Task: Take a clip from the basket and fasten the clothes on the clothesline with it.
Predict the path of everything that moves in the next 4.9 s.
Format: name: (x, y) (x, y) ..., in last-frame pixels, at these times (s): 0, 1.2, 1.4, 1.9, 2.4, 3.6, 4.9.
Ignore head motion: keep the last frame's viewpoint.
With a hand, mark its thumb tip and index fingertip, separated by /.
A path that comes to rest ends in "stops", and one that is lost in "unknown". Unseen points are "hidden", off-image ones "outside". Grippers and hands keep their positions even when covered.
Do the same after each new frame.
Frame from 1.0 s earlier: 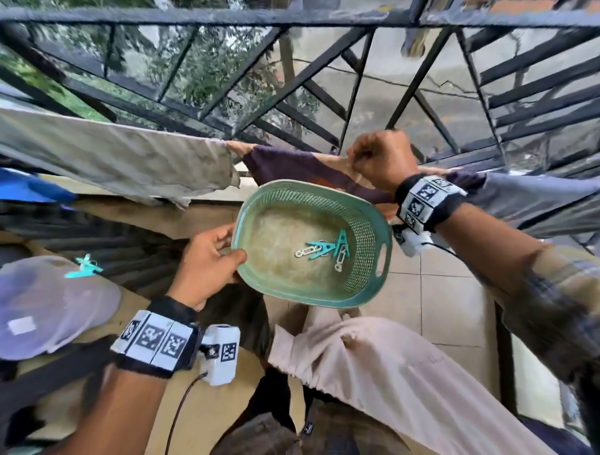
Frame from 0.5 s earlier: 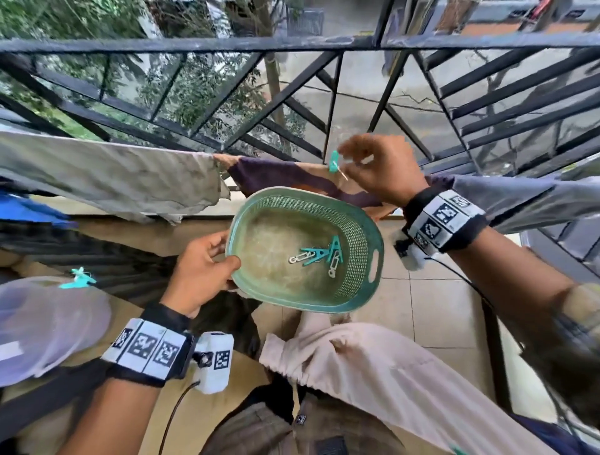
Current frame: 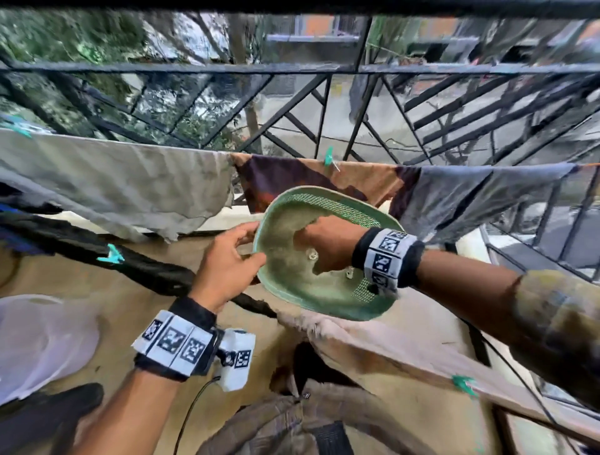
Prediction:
green plastic basket: (323, 253) (370, 277) (394, 266) (450, 237) (460, 238) (591, 371) outside
teal clothes clip: (312, 253) (384, 236) (472, 212) (475, 162) (465, 164) (470, 164) (470, 164)
teal clothes clip: (351, 271) (351, 271) (351, 271) (351, 271) (351, 271) outside outside
left hand: (265, 259)/(270, 227) (312, 274)/(313, 240) (340, 261)/(337, 232) (400, 240)/(412, 217) (411, 240)/(429, 218) (492, 357)/(524, 322) outside
right hand: (316, 267)/(301, 247) (400, 239)/(410, 237) (493, 209)/(495, 206) (492, 160)/(492, 159) (472, 168)/(476, 162) outside outside

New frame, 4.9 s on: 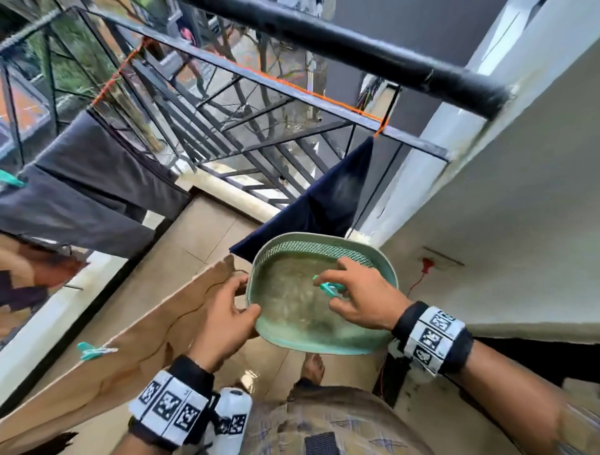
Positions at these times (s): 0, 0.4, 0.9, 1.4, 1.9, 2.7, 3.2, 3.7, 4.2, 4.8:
green plastic basket: (319, 294) (296, 307) (286, 293) (287, 295) (286, 295) (115, 442) outside outside outside outside
teal clothes clip: (330, 288) (315, 234) (278, 219) (286, 220) (278, 211) (236, 247) hidden hidden hidden hidden
left hand: (255, 307)/(263, 280) (237, 320)/(241, 292) (227, 313)/(229, 286) (233, 310)/(231, 283) (228, 316)/(226, 285) outside outside outside outside outside
right hand: (331, 301)/(316, 284) (328, 227)/(330, 230) (275, 196)/(273, 200) (279, 206)/(281, 204) (277, 217)/(266, 208) (153, 389)/(178, 355) outside outside outside outside

